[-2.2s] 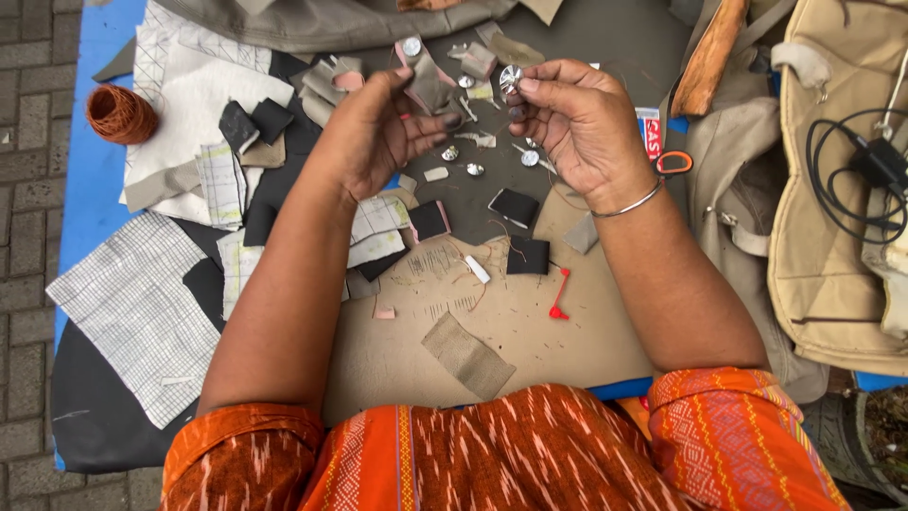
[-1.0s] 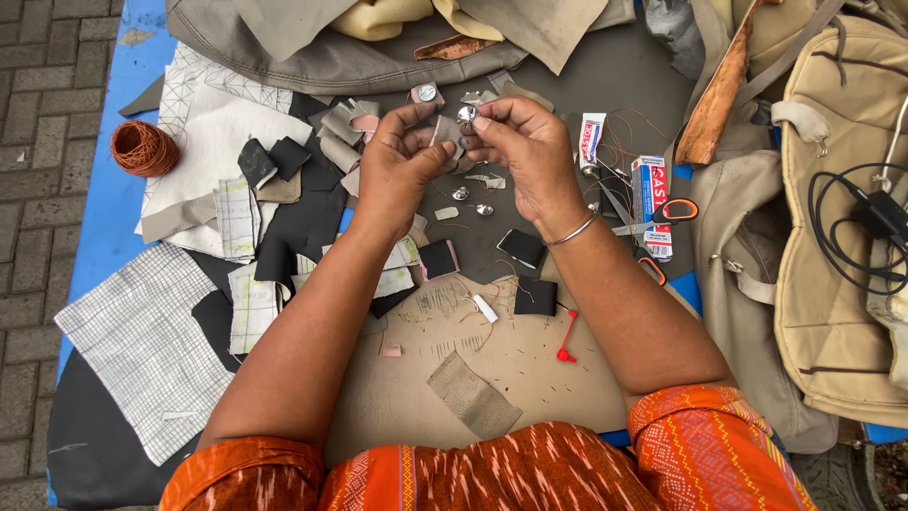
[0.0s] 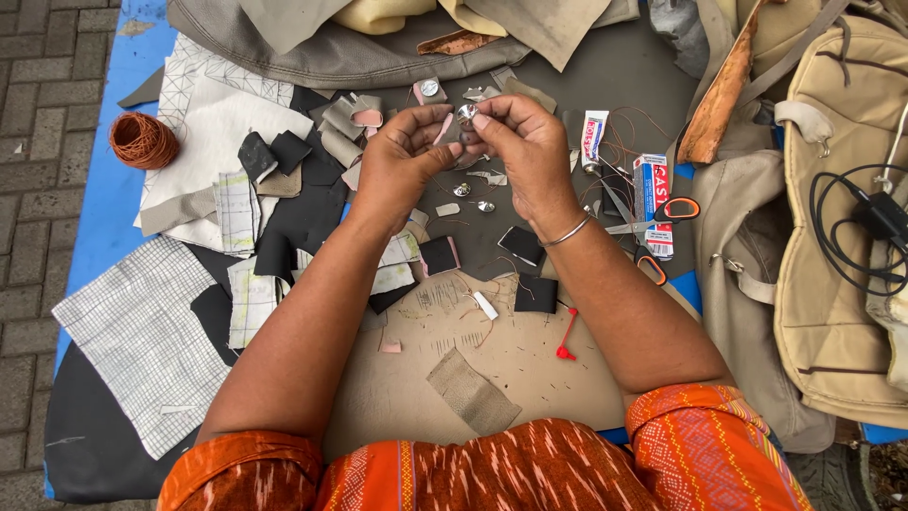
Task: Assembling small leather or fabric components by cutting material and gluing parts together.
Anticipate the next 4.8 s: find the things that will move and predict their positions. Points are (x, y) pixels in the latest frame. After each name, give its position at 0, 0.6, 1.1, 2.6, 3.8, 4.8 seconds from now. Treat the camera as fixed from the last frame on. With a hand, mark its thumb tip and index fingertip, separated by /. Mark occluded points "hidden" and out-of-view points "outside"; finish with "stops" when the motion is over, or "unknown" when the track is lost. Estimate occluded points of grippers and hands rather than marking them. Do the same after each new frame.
silver snap fastener: (465, 114) (475, 101) (475, 107) hidden (454, 130) (461, 131)
right hand: (477, 119)/(476, 112) (487, 110)/(487, 103) (486, 109)/(487, 100) (480, 112)/(473, 109) (470, 127)/(472, 101) (459, 133)/(464, 112)

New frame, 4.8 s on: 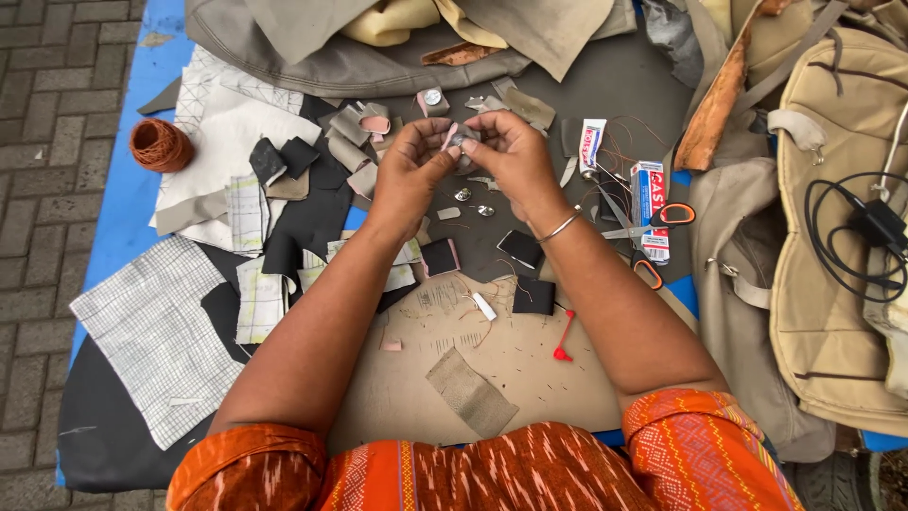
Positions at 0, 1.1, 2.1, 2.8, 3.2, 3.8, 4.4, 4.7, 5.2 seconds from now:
grey leather tab with pink lining: (460, 138) (450, 146) (452, 147) (456, 147) (456, 146) (452, 145) stops
silver snap fastener: (461, 138) (446, 149) (452, 141) (457, 145) (457, 140) (452, 138) (447, 147) stops
left hand: (457, 148)/(446, 118) (439, 132)/(434, 133) (443, 137)/(441, 122) (447, 139)/(443, 127) (444, 137)/(439, 128) (438, 132)/(435, 127) (446, 144)/(433, 125) (444, 139)/(436, 126) (436, 127)/(435, 125)
right hand: (459, 140)/(464, 120) (464, 131)/(467, 111) (475, 139)/(462, 121) (463, 141)/(458, 115) (470, 130)/(455, 117) (465, 136)/(460, 109) (450, 171)/(448, 119) stops

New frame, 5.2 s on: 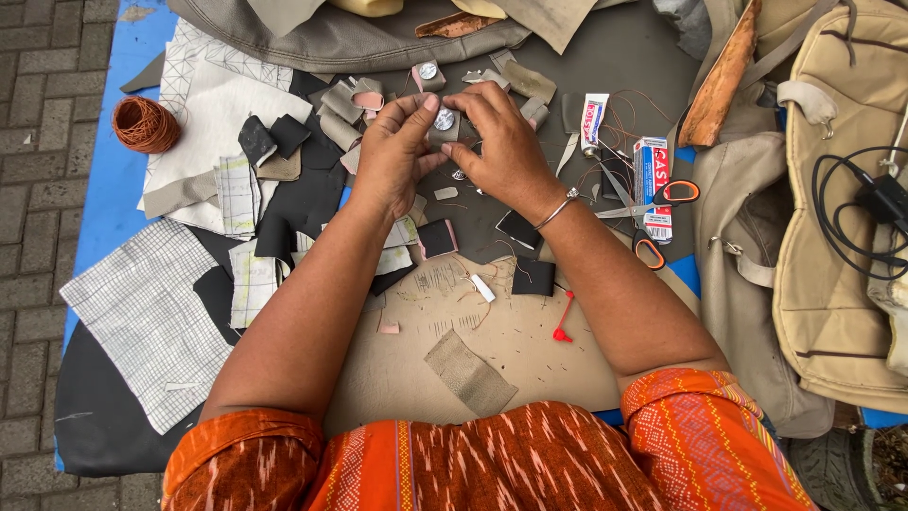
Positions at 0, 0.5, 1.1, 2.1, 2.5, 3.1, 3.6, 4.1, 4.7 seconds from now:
grey leather tab with pink lining: (444, 124) (443, 123) (494, 75) (457, 68) stops
silver snap fastener: (444, 119) (468, 97) (496, 70) (456, 64) stops
grey leather tab with silver snap: hidden hidden (454, 135) (444, 121) (457, 105) (441, 117) (439, 124) (421, 100) (441, 116)
left hand: (434, 101)/(433, 100) (448, 121)/(435, 105) (407, 93)/(419, 95) (403, 89)/(411, 86) (463, 134)/(437, 82) (456, 139)/(447, 94) (458, 142)/(445, 97) (421, 105)/(410, 82) (424, 122)/(433, 88)
right hand: (447, 146)/(449, 101) (444, 153)/(447, 95) (489, 100)/(493, 48) (443, 142)/(441, 96) (482, 108)/(474, 80) (458, 119)/(458, 103) (456, 117)/(450, 109) (474, 132)/(462, 114) (537, 107)/(538, 87)

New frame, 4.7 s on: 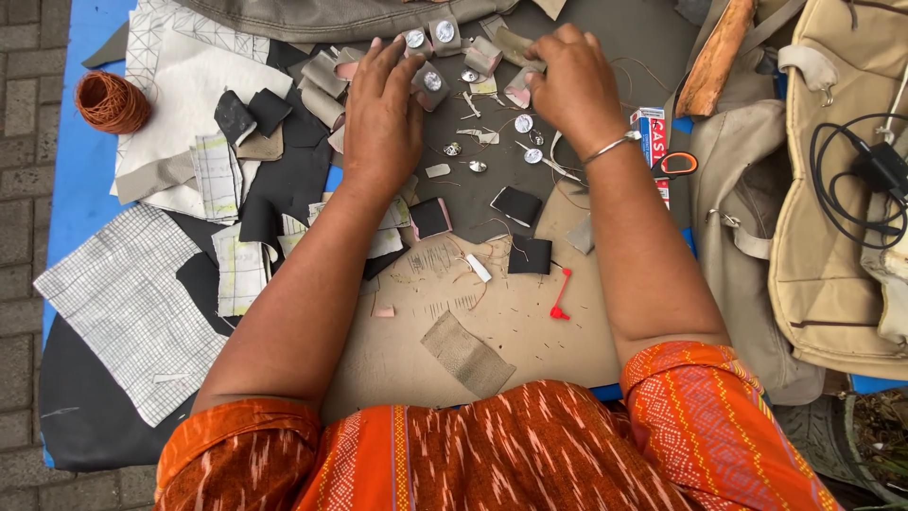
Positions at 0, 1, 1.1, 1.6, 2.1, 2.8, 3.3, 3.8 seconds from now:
grey leather tab with silver snap: (430, 87) (410, 82) stops
folded grey leather tab: (521, 88) (437, 70) (432, 67) (435, 70) (448, 101) (453, 109) (455, 100) (454, 96)
silver snap fastener: (477, 166) (477, 166) (475, 165) (473, 164) (487, 123) (465, 108) (452, 102) (451, 98)
left hand: (411, 95)/(420, 58) (439, 92)/(418, 65) (433, 90)/(411, 62) (435, 91)/(416, 59) (446, 117)/(436, 78) (459, 121)/(447, 93) (447, 100)/(433, 75) (444, 94)/(436, 79)
right hand: (530, 77)/(531, 56) (488, 134)/(488, 123) (487, 168)/(500, 149) (480, 179)/(484, 156) (502, 135)/(497, 115) (480, 119)/(468, 99) (521, 82)/(511, 58) (605, 123)/(605, 119)

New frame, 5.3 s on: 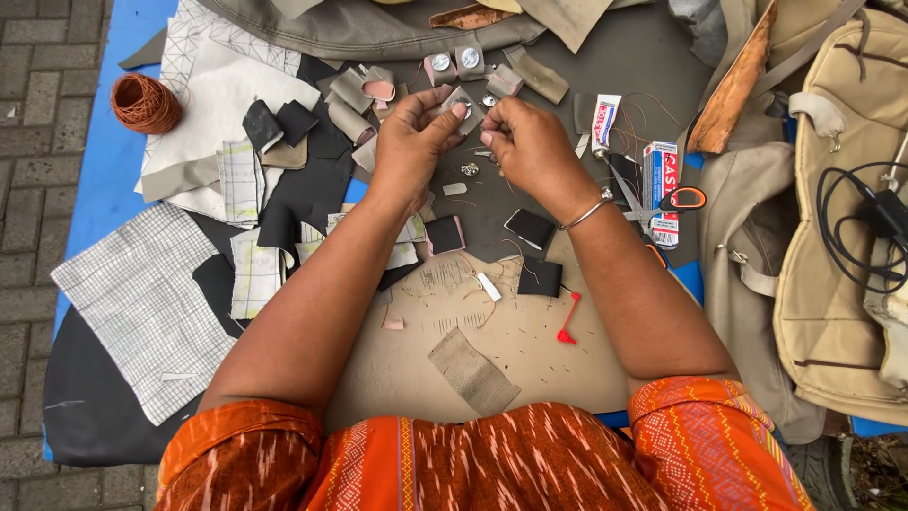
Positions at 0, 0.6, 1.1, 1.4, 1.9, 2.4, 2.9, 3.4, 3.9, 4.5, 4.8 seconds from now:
folded grey leather tab: (461, 111) (463, 127) (469, 137) (475, 142) (480, 150) (477, 152) (459, 113) (454, 104) (457, 114) (460, 115) (453, 110)
silver snap fastener: (463, 109) (466, 129) hidden hidden hidden hidden (460, 117) (454, 104) (462, 118) (466, 119) (457, 113)
sewing needle with thread: (482, 153) (481, 156) (474, 127) hidden hidden hidden hidden (483, 154) (480, 141) (477, 126) (471, 139)
left hand: (462, 108)/(453, 91) (466, 125)/(457, 111) (483, 149)/(457, 100) (486, 153)/(463, 107) (486, 157)/(465, 115) (481, 162)/(460, 119) (457, 114)/(445, 101) (451, 101)/(440, 91) (462, 114)/(442, 92) (464, 116)/(440, 91) (456, 109)/(430, 85)
right hand: (488, 136)/(491, 133) (477, 133)/(487, 117) (478, 120)/(481, 113) (483, 115)/(485, 107) (509, 49)/(513, 42) outside/(532, 5) (519, 48)/(509, 41) (489, 124)/(494, 102) (471, 136)/(488, 115) (482, 141)/(485, 142) (472, 158)/(481, 168)

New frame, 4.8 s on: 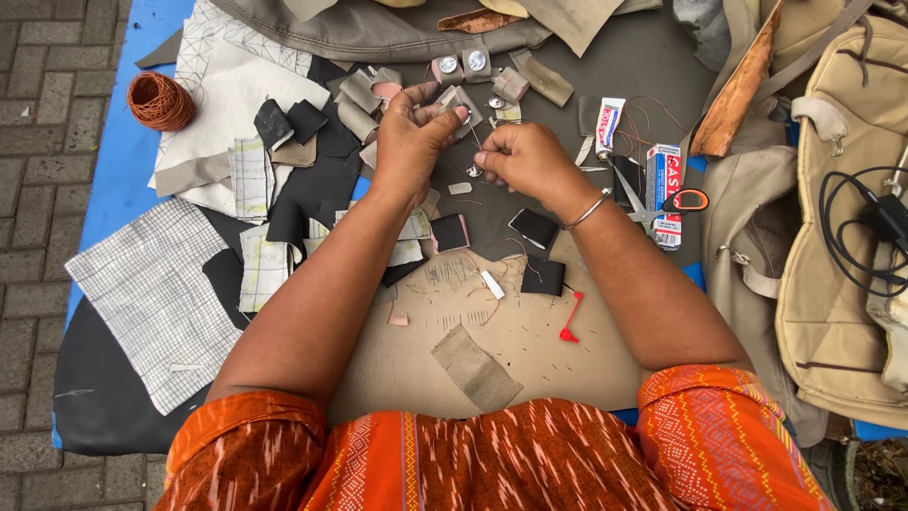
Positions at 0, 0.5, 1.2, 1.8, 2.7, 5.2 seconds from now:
folded grey leather tab: (460, 111) (464, 122) (472, 141) (466, 123) (468, 112) (443, 84)
sewing needle with thread: (477, 139) (470, 113) hidden hidden (482, 130) hidden
left hand: (462, 109)/(438, 85) (479, 133)/(449, 92) (477, 144)/(451, 109) (470, 121)/(449, 102) (471, 110)/(451, 95) (454, 96)/(440, 68)
right hand: (477, 157)/(486, 168) (473, 111)/(475, 103) outside outside (483, 132)/(491, 118) outside/(891, 10)

